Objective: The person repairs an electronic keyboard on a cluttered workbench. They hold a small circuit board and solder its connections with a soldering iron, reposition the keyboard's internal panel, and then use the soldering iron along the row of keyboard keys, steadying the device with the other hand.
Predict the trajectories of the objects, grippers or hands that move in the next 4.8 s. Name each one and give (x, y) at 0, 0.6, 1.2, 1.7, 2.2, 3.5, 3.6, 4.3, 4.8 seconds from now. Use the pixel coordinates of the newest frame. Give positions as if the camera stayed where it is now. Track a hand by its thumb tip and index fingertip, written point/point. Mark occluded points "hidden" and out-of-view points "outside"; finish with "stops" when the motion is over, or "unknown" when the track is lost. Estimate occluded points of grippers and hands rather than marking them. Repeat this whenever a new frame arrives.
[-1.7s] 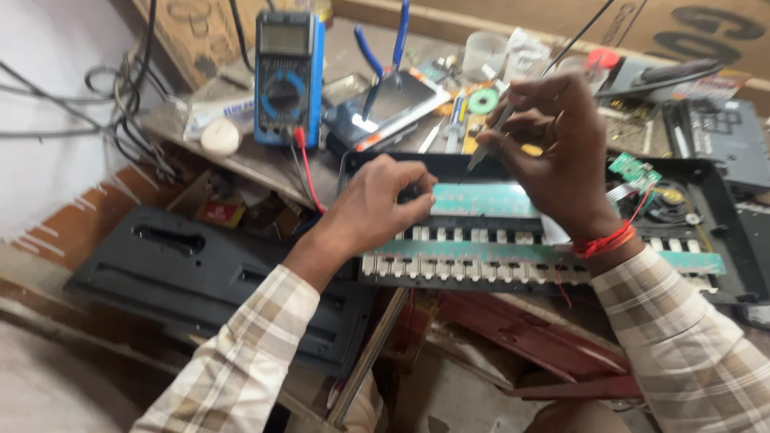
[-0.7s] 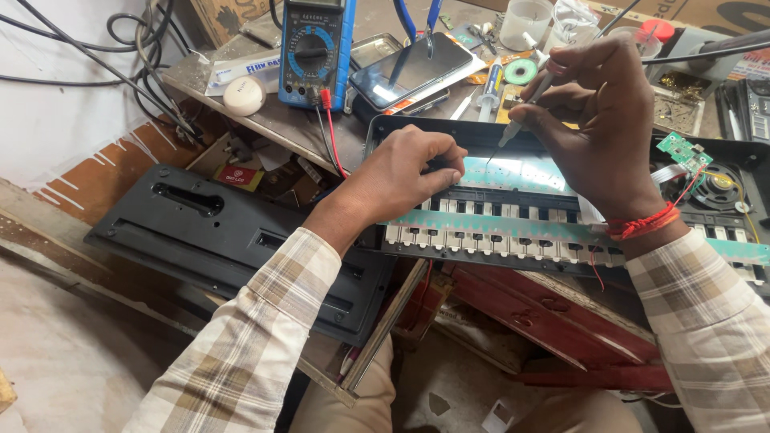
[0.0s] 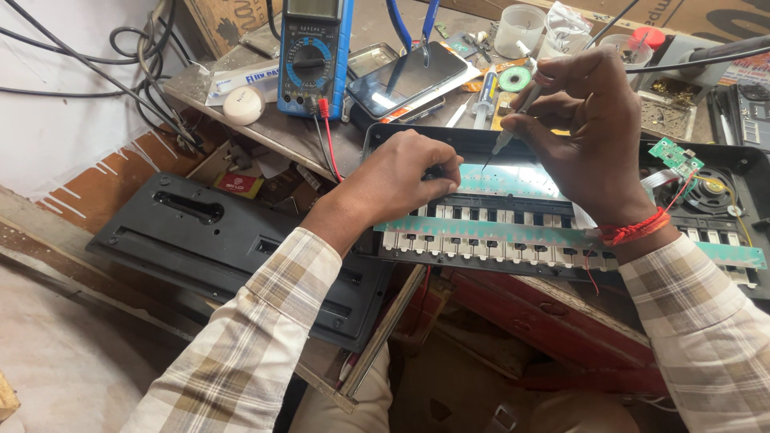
slim grey precision screwdriver: (520, 115) (518, 116) (506, 123) (493, 134) (494, 135) (464, 144) (459, 149) (445, 157) (462, 155)
left hand: (454, 187)/(453, 180) (452, 193)/(456, 185) (450, 192)/(453, 177) (453, 191)/(454, 159) (453, 190)/(454, 159) (447, 195)/(450, 163) (447, 194)/(450, 156) (449, 194)/(454, 149) (447, 193)/(447, 159)
right hand: (508, 116)/(548, 79) (507, 119)/(548, 80) (499, 123)/(541, 83) (491, 139)/(526, 95) (494, 140)/(531, 91) (474, 151)/(477, 115) (469, 153)/(476, 120) (437, 180)/(446, 149) (454, 175)/(469, 139)

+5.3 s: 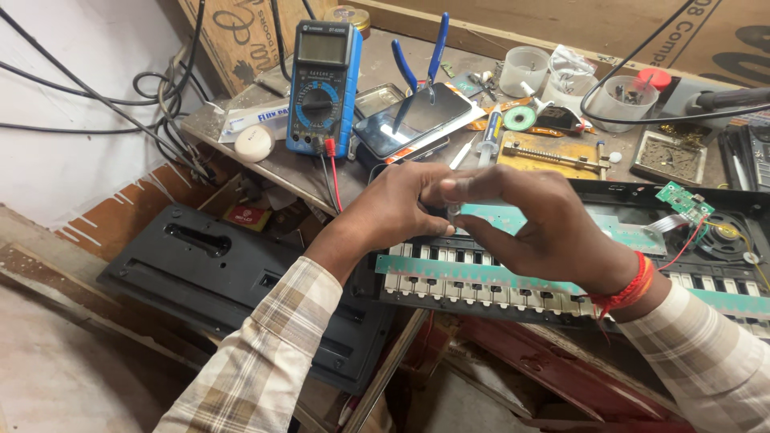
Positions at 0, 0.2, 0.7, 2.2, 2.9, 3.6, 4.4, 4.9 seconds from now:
slim grey precision screwdriver: (454, 204) (458, 199) (457, 203) (459, 190) (465, 186) (465, 187) (467, 186) (514, 163)
right hand: (462, 230)/(461, 195) (454, 216)/(463, 179) (454, 223)/(466, 188) (460, 219)/(473, 183) (457, 207)/(475, 165) (451, 208)/(466, 164) (448, 204)/(476, 157) (501, 167)/(567, 124)

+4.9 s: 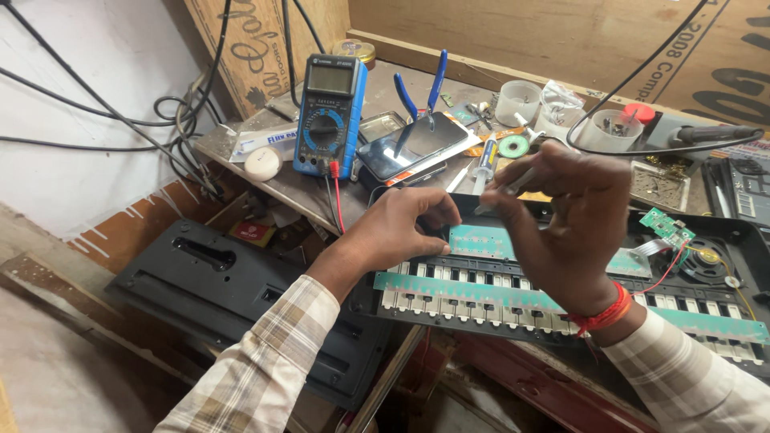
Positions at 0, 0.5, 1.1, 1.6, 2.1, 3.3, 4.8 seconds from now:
slim grey precision screwdriver: (508, 190) (501, 199) (495, 205) (493, 207) (501, 196) (540, 203) (526, 213)
left hand: (446, 252)/(451, 221) (409, 228)/(401, 216) (321, 414)/(322, 414) (315, 409)/(318, 414) (319, 408)/(317, 415) (480, 254)/(481, 248) (485, 261)/(490, 242)
right hand: (495, 193)/(555, 156) (478, 210)/(528, 172) (476, 211)/(525, 177) (471, 214)/(519, 181) (479, 203)/(526, 169) (524, 218)/(572, 172) (514, 226)/(549, 179)

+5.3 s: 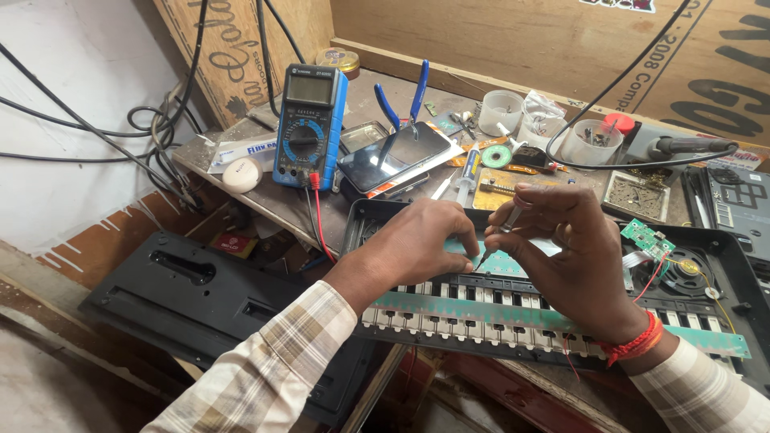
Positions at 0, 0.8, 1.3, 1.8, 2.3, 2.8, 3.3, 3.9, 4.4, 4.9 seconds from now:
slim grey precision screwdriver: (505, 227) (500, 228) (492, 234) (491, 238) (492, 236) (494, 237) (503, 225) (506, 223) (506, 225) (513, 223)
right hand: (497, 241)/(525, 193) (494, 237)/(514, 195) (492, 250)/(504, 209) (487, 250)/(508, 204) (492, 256)/(510, 214) (485, 258)/(500, 215) (487, 238)/(523, 203) (502, 229)/(535, 201) (494, 228)/(531, 197) (501, 217)/(537, 192)

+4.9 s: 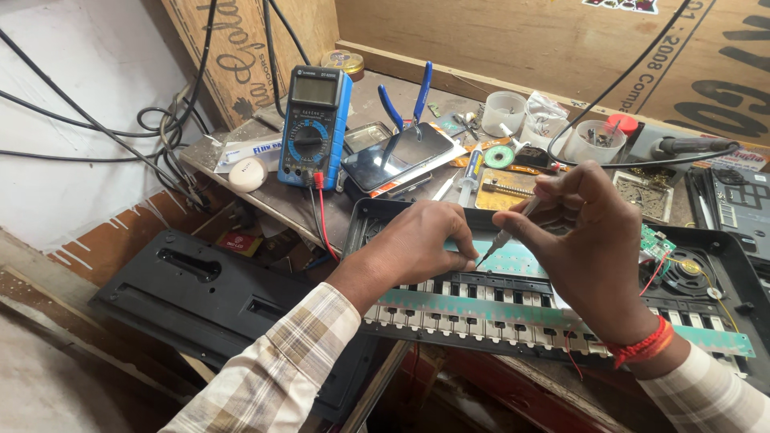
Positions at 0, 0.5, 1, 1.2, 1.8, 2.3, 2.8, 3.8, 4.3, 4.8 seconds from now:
slim grey precision screwdriver: (516, 223) (515, 224) (508, 224) (502, 221) (511, 225) (512, 221) (511, 222) (475, 247) (495, 228) (496, 226)
right hand: (505, 216)/(540, 191) (504, 217)/(535, 192) (494, 230)/(527, 190) (494, 240)/(522, 196) (493, 226)/(536, 197) (512, 224)/(538, 191) (509, 226)/(535, 191) (471, 264)/(480, 234) (488, 245)/(510, 202) (490, 241)/(510, 197)

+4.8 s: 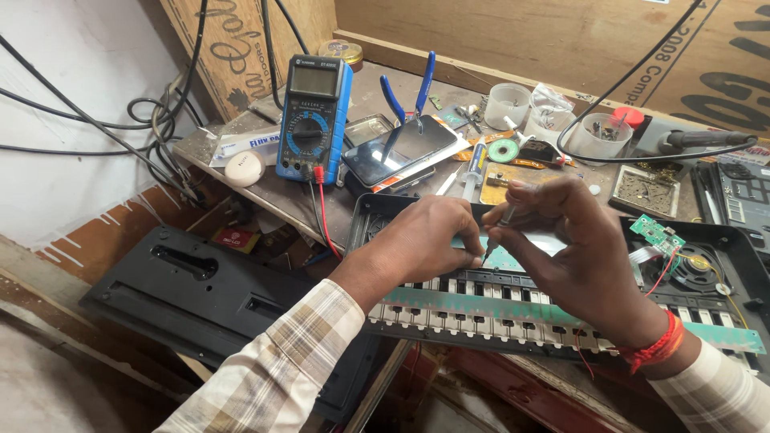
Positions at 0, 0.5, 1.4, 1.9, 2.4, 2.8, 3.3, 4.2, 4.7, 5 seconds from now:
slim grey precision screwdriver: (503, 221) (514, 224) (515, 220) (508, 220) (510, 217) (507, 224) (508, 225) (493, 234) (478, 248) (491, 234)
right hand: (496, 236)/(518, 192) (510, 225)/(555, 182) (510, 224)/(546, 181) (509, 238)/(528, 189) (497, 234)/(533, 185) (490, 235)/(531, 190) (491, 232)/(536, 189) (482, 254)/(502, 212) (482, 266)/(478, 234) (479, 242)/(505, 202)

